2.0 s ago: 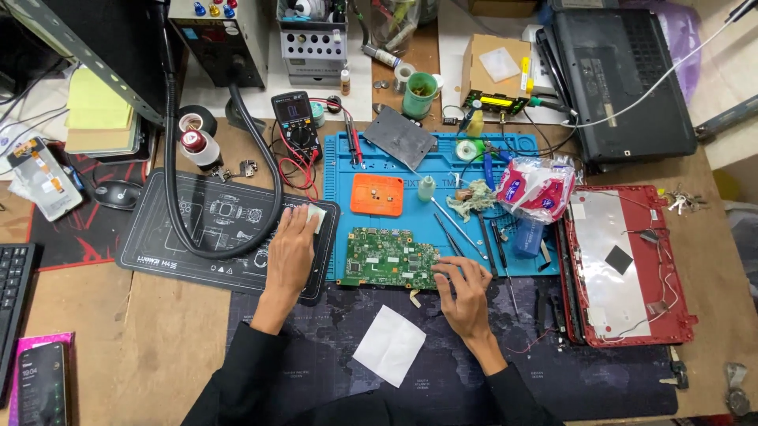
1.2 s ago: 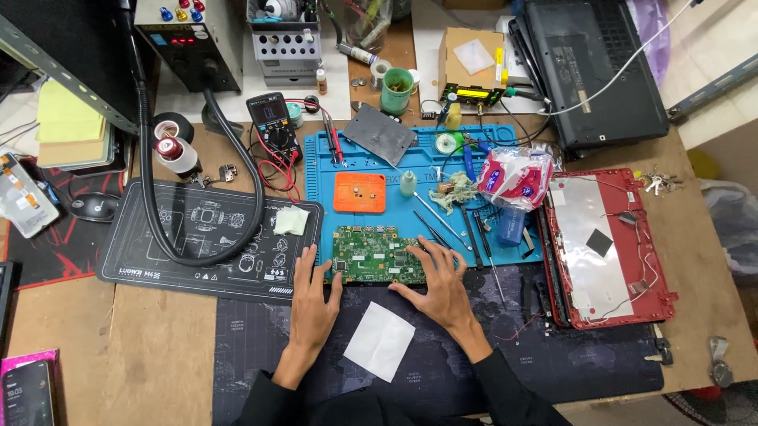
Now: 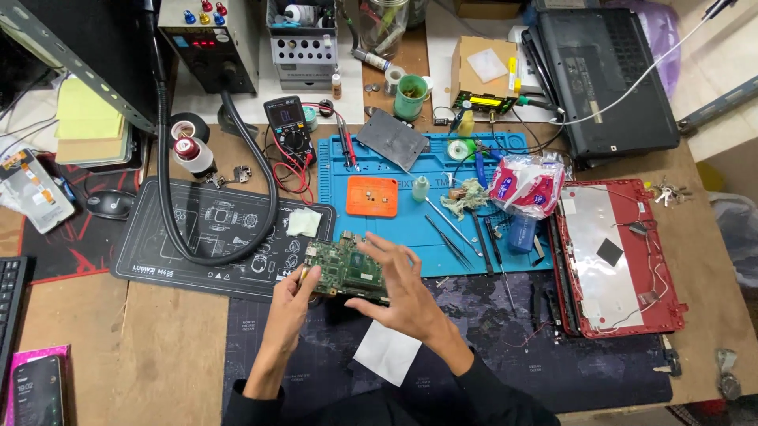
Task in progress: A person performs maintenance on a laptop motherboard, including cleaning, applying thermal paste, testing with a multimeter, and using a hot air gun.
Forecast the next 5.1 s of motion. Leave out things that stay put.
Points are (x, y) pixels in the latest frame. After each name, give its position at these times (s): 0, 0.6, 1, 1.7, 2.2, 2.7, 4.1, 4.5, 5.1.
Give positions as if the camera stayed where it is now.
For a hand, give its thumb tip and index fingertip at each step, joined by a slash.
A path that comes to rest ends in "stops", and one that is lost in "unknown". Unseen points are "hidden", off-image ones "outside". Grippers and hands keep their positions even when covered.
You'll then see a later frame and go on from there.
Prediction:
green laptop motherboard: (353, 269) (341, 260) (343, 267) (317, 254) (310, 258) (316, 258) (363, 254) stops
left hand: (317, 271)/(305, 260) (294, 277)/(291, 289) (302, 278)/(306, 285) (279, 267)/(266, 258) (274, 272)/(260, 262) (280, 274)/(271, 266) (326, 269)/(313, 251) (380, 261)/(380, 248) (418, 256)/(424, 247)
right hand: (347, 307)/(358, 247) (412, 280)/(401, 265) (397, 275)/(392, 271) (372, 261)/(366, 251) (364, 262)/(359, 253) (369, 264)/(365, 252) (418, 262)/(414, 250) (440, 222)/(439, 210) (457, 205)/(463, 206)

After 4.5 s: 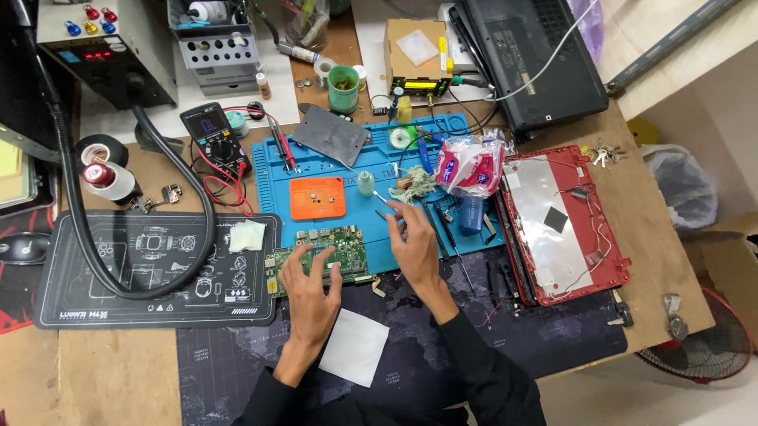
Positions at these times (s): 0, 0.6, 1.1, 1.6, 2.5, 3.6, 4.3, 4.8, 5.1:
small amber dropper bottle with white cap: hidden (414, 188) (414, 232) (407, 244) (417, 238) (411, 243) (432, 236) stops
crumpled stained tissue: (413, 183) (413, 183) (413, 183) (413, 183) (413, 183) (413, 183) (422, 187) (421, 188) (424, 212)
left hand: (333, 264)/(331, 251) (370, 253)/(375, 243) (365, 256)/(374, 247) (348, 254)/(356, 245) (347, 241)/(351, 233) (264, 231)/(264, 226) (409, 202)/(409, 192) (413, 194)/(412, 195) (420, 209)/(428, 210)
right hand: (390, 215)/(388, 203) (406, 194)/(412, 195) (416, 244)/(417, 227) (407, 255)/(414, 236) (414, 247)/(423, 233) (406, 253)/(416, 238) (429, 243)/(436, 232) stops

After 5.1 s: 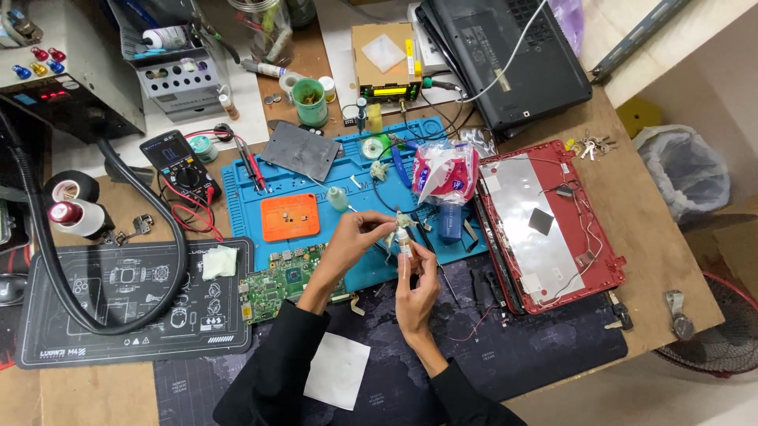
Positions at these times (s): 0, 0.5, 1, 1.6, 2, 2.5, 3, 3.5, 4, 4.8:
small amber dropper bottle with white cap: (406, 246) (407, 252) (408, 250) (409, 247) (431, 255) (379, 266) (358, 260) (342, 251) (341, 251) (329, 234)
crumpled stained tissue: (399, 225) (400, 235) (398, 227) (391, 184) (390, 194) stops
left hand: (393, 222)/(402, 224) (396, 229)/(398, 224) (395, 216)/(394, 219) (375, 188)/(379, 202) (332, 229)/(340, 243) (288, 300)/(266, 273) (279, 316)/(239, 278) stops
right hand: (405, 255)/(412, 242) (403, 255)/(408, 242) (405, 254)/(410, 242) (406, 255)/(412, 242) (433, 265)/(426, 252) (379, 273)/(384, 262) (360, 267)/(363, 251) (345, 255)/(343, 242) (342, 257)/(344, 245) (349, 250)/(336, 222)

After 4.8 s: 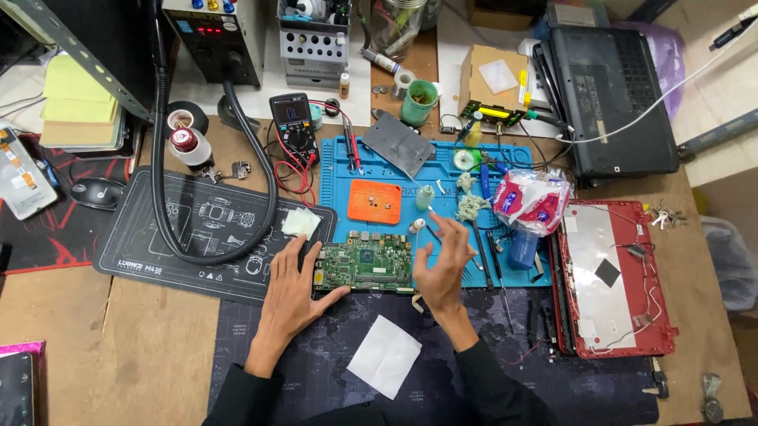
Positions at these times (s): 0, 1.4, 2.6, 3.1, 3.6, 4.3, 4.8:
red multimeter probe: (353, 148) (347, 112) (367, 209) (364, 210) (369, 265) (365, 304) (372, 312)
black multimeter probe: (348, 150) (338, 107) (371, 215) (358, 213) (360, 244) (370, 309) (357, 306)
left hand: (349, 289)/(320, 245) (304, 232)/(297, 222) (299, 123)/(280, 91) (299, 127)/(275, 94) (354, 263)/(367, 245) (322, 272)/(304, 233) (343, 297)/(352, 276)
right hand: (431, 247)/(430, 217) (349, 125)/(350, 112) (363, 209)/(356, 203) (354, 214)/(349, 208) (349, 255)/(349, 260) (356, 297)/(349, 288) (359, 317)/(362, 289)

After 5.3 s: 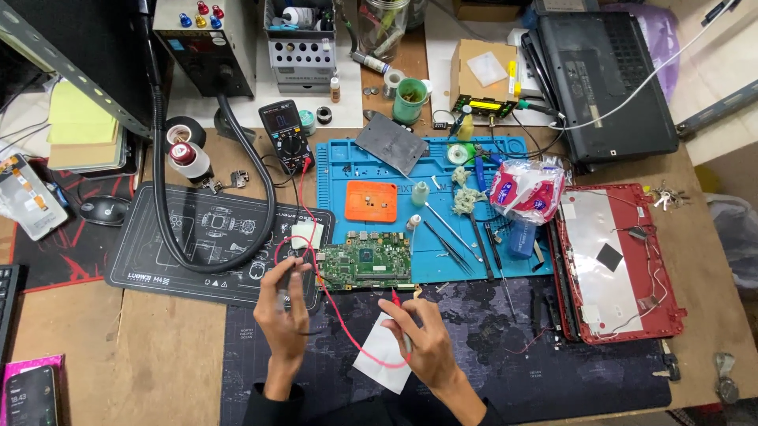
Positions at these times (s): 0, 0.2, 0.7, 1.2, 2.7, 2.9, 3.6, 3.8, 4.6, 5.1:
red multimeter probe: (400, 315) (416, 300) (407, 268) (413, 264) (402, 262) (402, 260) (415, 259) (411, 262) (407, 258) (409, 254)
black multimeter probe: (288, 284) (299, 269) (320, 256) stops
left hand: (295, 277)/(292, 261) (314, 263)/(320, 249) (333, 253)/(338, 248) stops
right hand: (385, 322)/(383, 300) (405, 295)/(399, 279) (400, 264)/(396, 251) (403, 260)/(402, 253) (391, 257)/(388, 255) (392, 257)/(390, 255) (407, 258)/(404, 257) (402, 258)/(399, 259) (397, 257)/(395, 256) (401, 253)/(398, 253)

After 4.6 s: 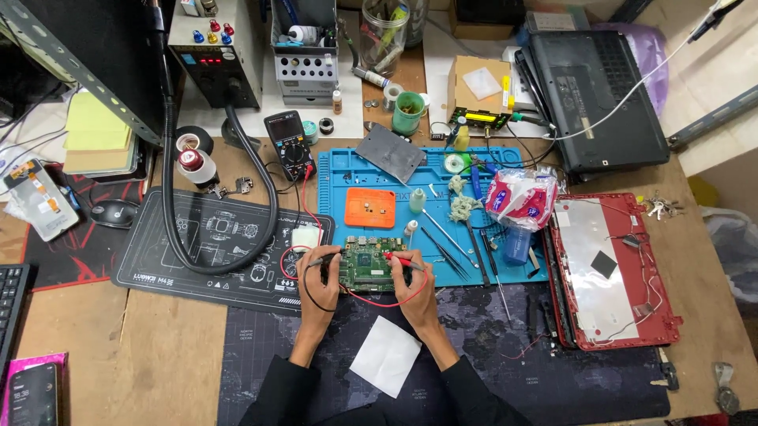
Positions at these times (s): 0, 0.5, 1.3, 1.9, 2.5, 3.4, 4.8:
right hand: (394, 261)/(392, 260) (398, 256)/(395, 257) (397, 245)/(394, 252) (397, 244)/(394, 251) (396, 244)/(394, 251) (405, 245)/(403, 254) (405, 244)/(403, 255)

